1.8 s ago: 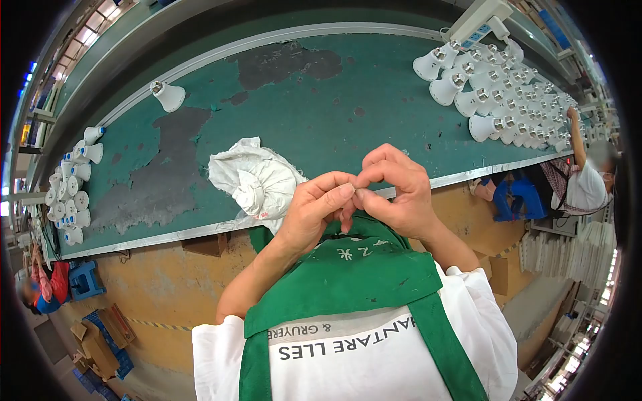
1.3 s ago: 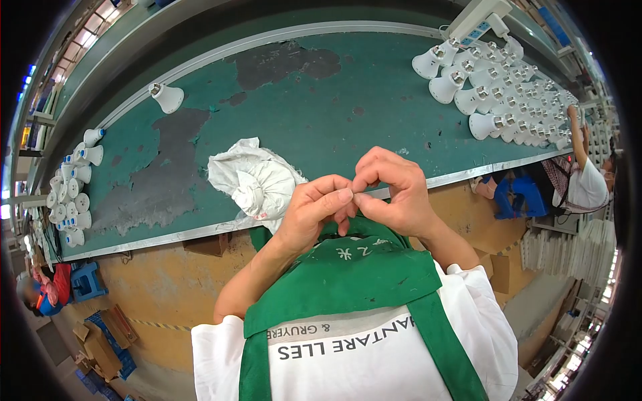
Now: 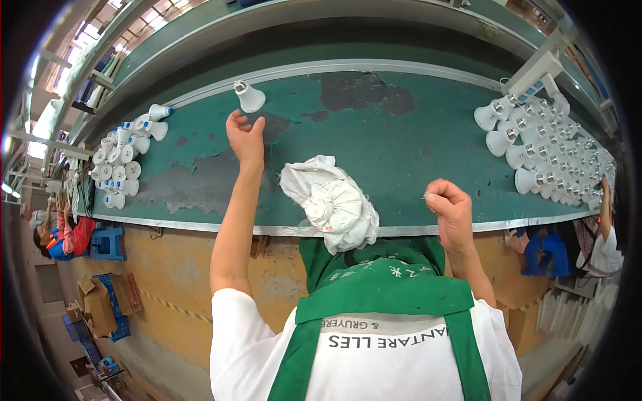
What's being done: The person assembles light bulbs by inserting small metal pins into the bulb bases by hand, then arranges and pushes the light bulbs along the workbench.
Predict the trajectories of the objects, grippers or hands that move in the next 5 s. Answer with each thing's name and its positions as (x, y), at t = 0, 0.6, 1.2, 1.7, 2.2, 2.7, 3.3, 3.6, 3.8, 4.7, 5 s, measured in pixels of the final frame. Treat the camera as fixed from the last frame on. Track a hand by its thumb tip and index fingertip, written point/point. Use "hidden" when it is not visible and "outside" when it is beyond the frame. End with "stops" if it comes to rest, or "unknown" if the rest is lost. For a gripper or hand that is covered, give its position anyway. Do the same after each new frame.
white light bulb: (250, 97) (290, 99) (415, 219) (417, 221) (416, 219) (418, 223) (421, 224) (423, 224) (423, 224) (429, 217) (445, 214)
small metal pin: (424, 196) (445, 196) (441, 217) (438, 218) (433, 218) (434, 219) hidden hidden hidden hidden hidden
left hand: (263, 119)/(241, 111) (295, 99)/(281, 88) (420, 236)/(422, 205) (419, 237)/(421, 205) (419, 233)/(418, 202) (428, 243)/(424, 208) unknown
right hand: (429, 197)/(429, 197) (448, 197)/(448, 197) (447, 220)/(450, 216) (442, 221)/(447, 219) (438, 222)/(443, 217) (436, 223)/(442, 210) (437, 224)/(445, 210) (437, 224)/(446, 212) (438, 222)/(446, 213) (430, 227)/(440, 202) (434, 224)/(449, 196)

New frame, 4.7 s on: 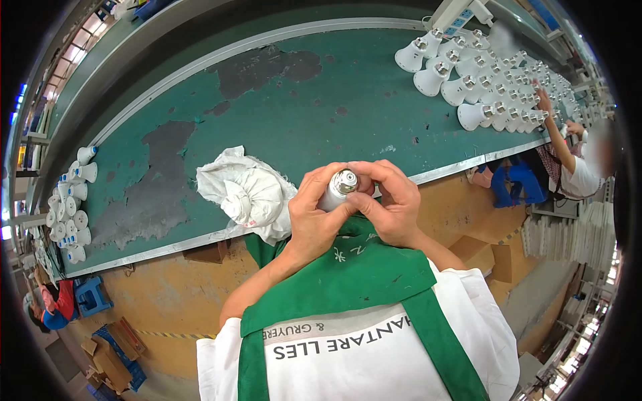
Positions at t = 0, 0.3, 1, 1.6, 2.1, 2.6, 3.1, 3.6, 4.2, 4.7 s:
white light bulb: (339, 188) (354, 181) (506, 146) (530, 141) (529, 138) (528, 127) (531, 120) (535, 116) (541, 118) (541, 118)
white light bulb: (410, 56) (410, 56) (410, 56) (410, 56) (410, 56) (410, 56) (410, 56) (410, 56) (417, 57) (427, 61)
left hand: (357, 200)/(342, 166) (355, 190)/(350, 159) (396, 192)/(399, 147) (369, 191)/(367, 157) (380, 189)/(378, 155) (380, 180)/(378, 149) (387, 167)/(384, 142) (426, 107)/(415, 68) (430, 96)/(414, 54) (443, 101)/(425, 46)
right hand: (349, 198)/(352, 166) (355, 193)/(363, 156) (503, 146)/(516, 141) (529, 136)/(536, 139) (522, 138)/(531, 139) (522, 128)/(532, 130) (525, 121)/(534, 123) (529, 119)/(537, 125) (510, 136)/(531, 133) (489, 125)/(522, 136)

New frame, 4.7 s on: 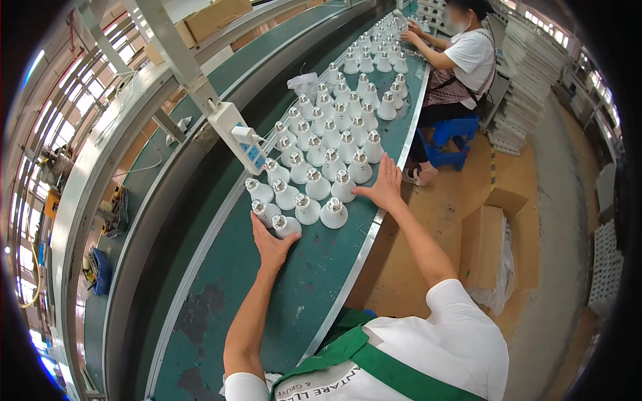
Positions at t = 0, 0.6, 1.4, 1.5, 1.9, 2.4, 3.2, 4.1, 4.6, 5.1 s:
white light bulb: (387, 107) (387, 107) (387, 107) (387, 107) (387, 107) (406, 98) (402, 96) stops
white light bulb: (287, 227) (297, 220) (307, 200) (308, 198) (313, 192) (313, 191) (321, 179) (322, 162) (330, 145) (333, 141)
white light bulb: (334, 214) (334, 214) (334, 214) (334, 214) (334, 214) (334, 214) (334, 214) (329, 194) (325, 178) (324, 175)
white light bulb: (307, 210) (317, 203) (331, 193) (332, 191) (336, 189) (336, 192) (342, 188) (345, 178) (350, 174) (351, 172)
white light bulb: (267, 214) (277, 205) (287, 186) (289, 183) (294, 177) (296, 174) (311, 160) (308, 156) (308, 153) (310, 149)
white light bulb: (286, 195) (297, 188) (311, 175) (313, 174) (318, 168) (319, 168) (334, 160) (341, 150) (345, 143) (349, 140)
cluster of white light bulbs: (329, 138) (334, 131) (341, 121) (342, 121) (343, 118) (341, 116) (343, 118) (341, 118) (343, 116) (347, 113)
left hand: (299, 235)/(251, 211) (312, 228)/(263, 204) (321, 208)/(275, 184) (323, 206)/(277, 180) (327, 198)/(282, 175) (329, 196)/(285, 173) (336, 188)/(299, 160) (356, 195)/(311, 165) (351, 179)/(311, 153) (352, 174)/(314, 147)
right hand: (354, 191)/(388, 154) (359, 167)/(390, 139) unknown

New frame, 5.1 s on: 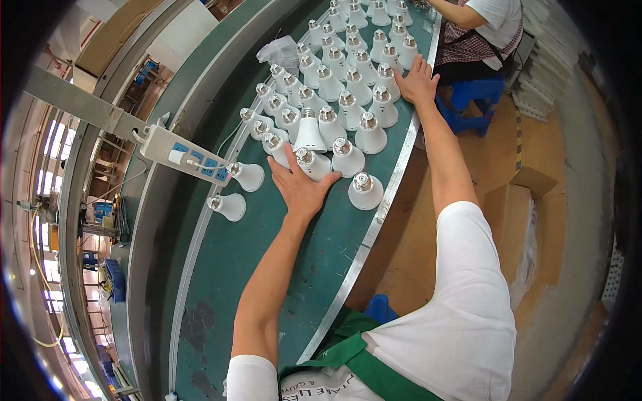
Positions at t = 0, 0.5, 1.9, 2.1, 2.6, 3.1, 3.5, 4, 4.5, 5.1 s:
white light bulb: (309, 132) (309, 134) (282, 215) (282, 213) (282, 214) (294, 215) (287, 212) (291, 213) (299, 230) (292, 220)
white light bulb: (314, 164) (299, 167) stops
white light bulb: (347, 158) (333, 170) stops
left hand: (339, 175)/(284, 144) (312, 160)/(274, 135) (282, 228)/(261, 204) (282, 228)/(260, 203) (283, 227)/(260, 204) (292, 228)/(277, 204) (285, 217)/(265, 195) (286, 212)/(272, 202) (284, 215)/(272, 199) (284, 218)/(269, 208)

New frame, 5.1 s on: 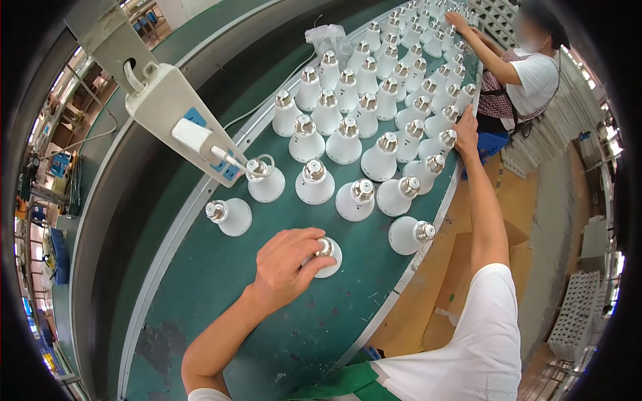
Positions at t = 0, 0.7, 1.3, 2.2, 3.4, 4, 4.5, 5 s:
left hand: (331, 259)/(321, 247) (345, 142)/(353, 89) (343, 138)/(350, 99) (336, 153)/(354, 111) (346, 125)/(352, 128) (357, 125)/(360, 124) (335, 151)/(338, 142) (351, 132)/(350, 133)

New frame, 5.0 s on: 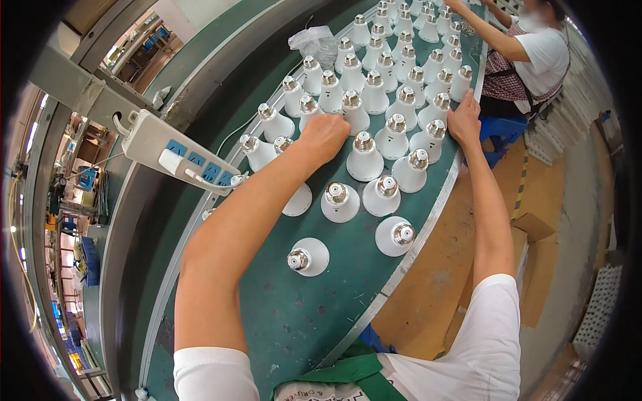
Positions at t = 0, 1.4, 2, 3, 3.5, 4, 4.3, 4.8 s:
white light bulb: (308, 258) (308, 258) (308, 258) (308, 258) (308, 258) (307, 256) (320, 247) (269, 391)
small metal pin: hidden (343, 113) (313, 218) outside outside (293, 306) (301, 298) outside
left hand: (336, 134)/(336, 134) (336, 133)/(335, 130) (307, 222)/(307, 219) outside outside (301, 298)/(274, 269) (314, 278)/(299, 252) outside
right hand: (444, 103)/(472, 90) (443, 103)/(473, 90) (445, 100)/(470, 91) outside outside (297, 311)/(297, 308) (304, 299)/(306, 299) outside

